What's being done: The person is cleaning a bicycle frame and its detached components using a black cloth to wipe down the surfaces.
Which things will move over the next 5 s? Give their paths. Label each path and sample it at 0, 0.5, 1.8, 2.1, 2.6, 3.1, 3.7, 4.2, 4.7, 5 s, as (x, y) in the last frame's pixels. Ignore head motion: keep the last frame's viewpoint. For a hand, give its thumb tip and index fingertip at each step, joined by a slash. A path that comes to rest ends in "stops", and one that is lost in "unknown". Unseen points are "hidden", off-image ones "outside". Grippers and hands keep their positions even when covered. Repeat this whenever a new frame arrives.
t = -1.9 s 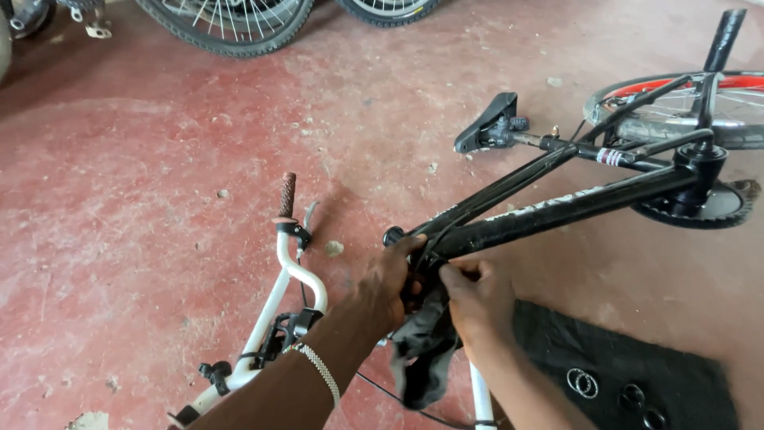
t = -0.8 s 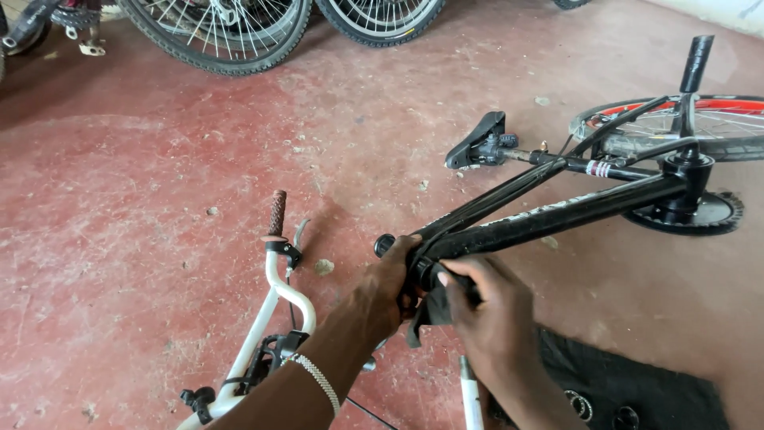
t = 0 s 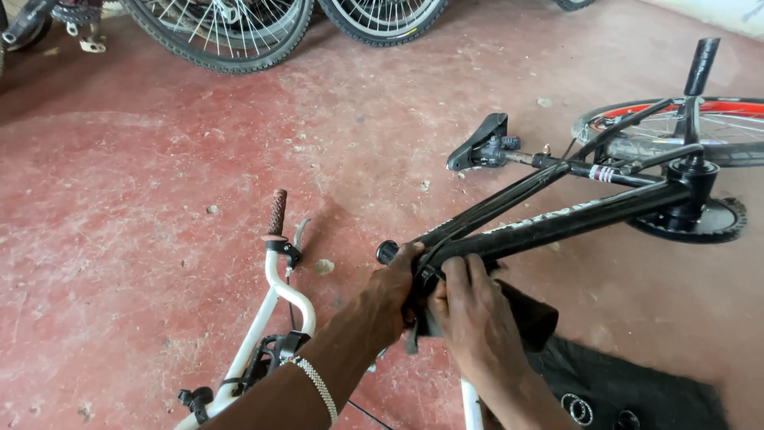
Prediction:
black wiping cloth: (525, 317) (412, 367) (446, 350) (427, 347) (411, 331) (399, 342) (499, 340) (410, 356) (419, 349) (428, 363)
black bicycle frame with rear wheel: (573, 208) (575, 214) (578, 214) (569, 214) (562, 211) (557, 212) (573, 216) (566, 218) (576, 219) (569, 216)
left hand: (412, 244)/(424, 278) (419, 252)/(435, 275) (409, 250)/(420, 283) (406, 248)/(417, 284) (412, 243)/(436, 259) (411, 250)/(427, 267) (411, 252)/(417, 265) (414, 252)/(423, 264) (425, 259)/(432, 270) (418, 253)/(424, 265)
right hand: (443, 294)/(446, 277) (444, 290)/(424, 307) (467, 312)/(466, 302) (433, 337)/(442, 321) (428, 290)/(420, 282) (428, 305)/(419, 294) (552, 337)/(546, 318) (437, 313)/(448, 310) (433, 300)/(428, 317) (451, 331)/(436, 327)

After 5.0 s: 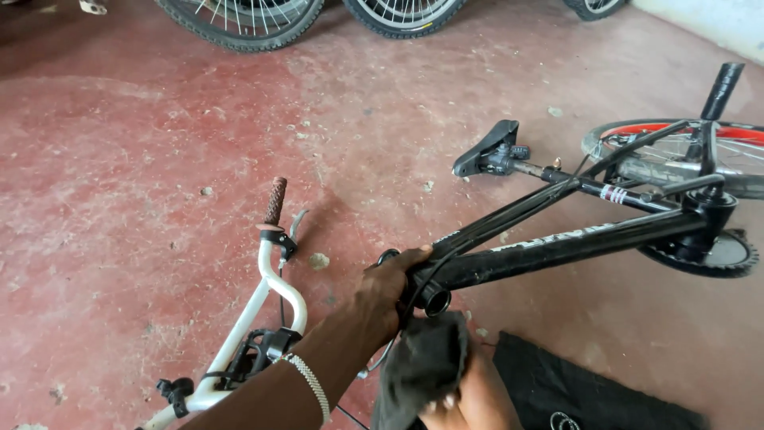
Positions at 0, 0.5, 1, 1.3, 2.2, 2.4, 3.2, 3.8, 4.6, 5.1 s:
black wiping cloth: (424, 364) (415, 351) (411, 366) (424, 352) (445, 371) (475, 351) (438, 307) (437, 319) (427, 354) (417, 353)
black bicycle frame with rear wheel: (583, 228) (584, 228) (585, 228) (588, 232) (595, 231) (591, 229) (594, 230) (599, 223) (601, 218) (597, 226)
left hand: (424, 252)/(428, 265) (425, 249)/(426, 266) (424, 256)/(427, 269) (426, 259)/(426, 275) (427, 250)/(419, 271) (424, 249)/(421, 263) (428, 254)/(438, 266) (434, 243)/(437, 256) (433, 238)/(430, 257) (448, 282)/(420, 300)
right hand: (449, 334)/(434, 328) (444, 317)/(450, 322) (440, 310)/(429, 310) (448, 324)/(458, 323) (493, 343)/(469, 324) (499, 338)/(498, 311) (447, 328)/(452, 316) (481, 308)/(476, 310) (470, 324)/(448, 308) (458, 324)/(442, 311)

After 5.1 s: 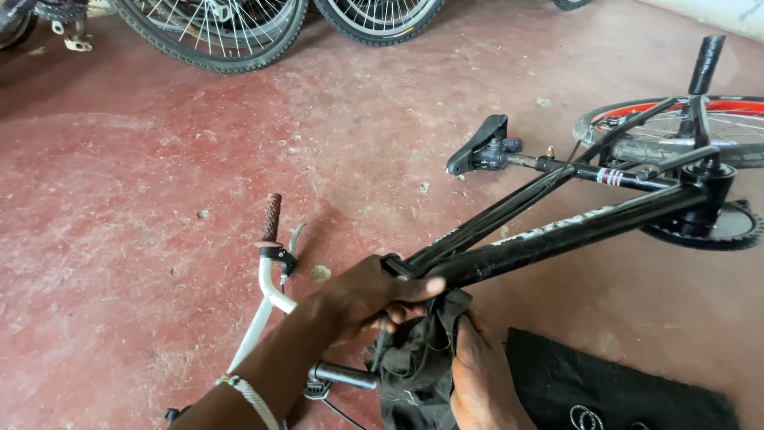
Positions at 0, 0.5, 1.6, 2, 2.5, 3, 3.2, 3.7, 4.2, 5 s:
black wiping cloth: (418, 358) (418, 358) (426, 359) (412, 365) (410, 361) (423, 357) (424, 339) (434, 353) (430, 346) (412, 328)
left hand: (439, 285)/(413, 305) (388, 241)/(398, 243) (453, 223)/(421, 252) (457, 216)/(420, 250) (440, 228)/(422, 258) (434, 232)/(420, 259) (439, 229)/(421, 261) (429, 232)/(417, 256) (419, 241)/(417, 245) (441, 233)/(424, 252)
right hand: (456, 325)/(439, 313) (455, 344)/(453, 319) (459, 316)/(447, 308) (460, 321)/(457, 303) (460, 324)/(448, 325) (451, 367)/(449, 329) (430, 367)/(437, 323) (451, 352)/(452, 315) (430, 341)/(443, 297) (465, 280)/(454, 295)

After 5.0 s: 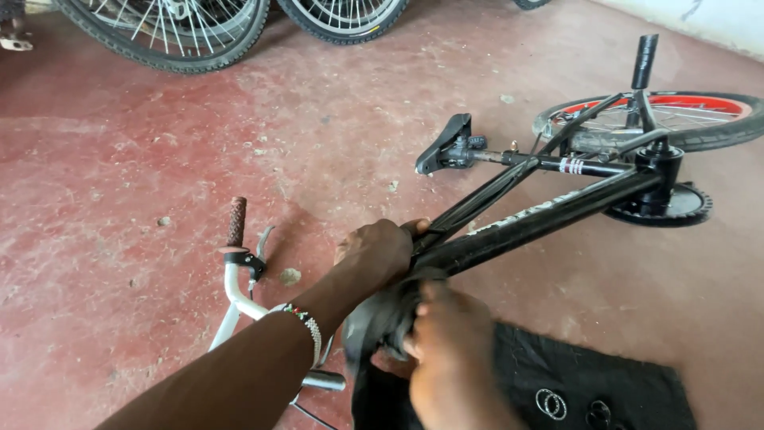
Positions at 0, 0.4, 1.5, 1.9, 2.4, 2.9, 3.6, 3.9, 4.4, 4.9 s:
black wiping cloth: (382, 328) (407, 372) (390, 374) (394, 381) (393, 366) (396, 375) (385, 375) (372, 374) (378, 365) (373, 355)
left hand: (410, 234)/(395, 252) (402, 250)/(395, 258) (402, 254)/(399, 261) (406, 250)/(398, 265) (423, 259)/(404, 265) (387, 263)/(382, 281) (379, 263)/(372, 285) (378, 262)/(368, 286) (379, 260)/(373, 280) (380, 250)/(371, 273)
right hand: (433, 279)/(423, 294) (448, 326)/(461, 295) (425, 320)/(425, 316) (427, 310)/(428, 321) (443, 308)/(423, 328) (443, 328)/(420, 335) (412, 347)/(410, 320) (397, 365)/(397, 332) (396, 372)/(405, 320) (379, 366)/(398, 306)

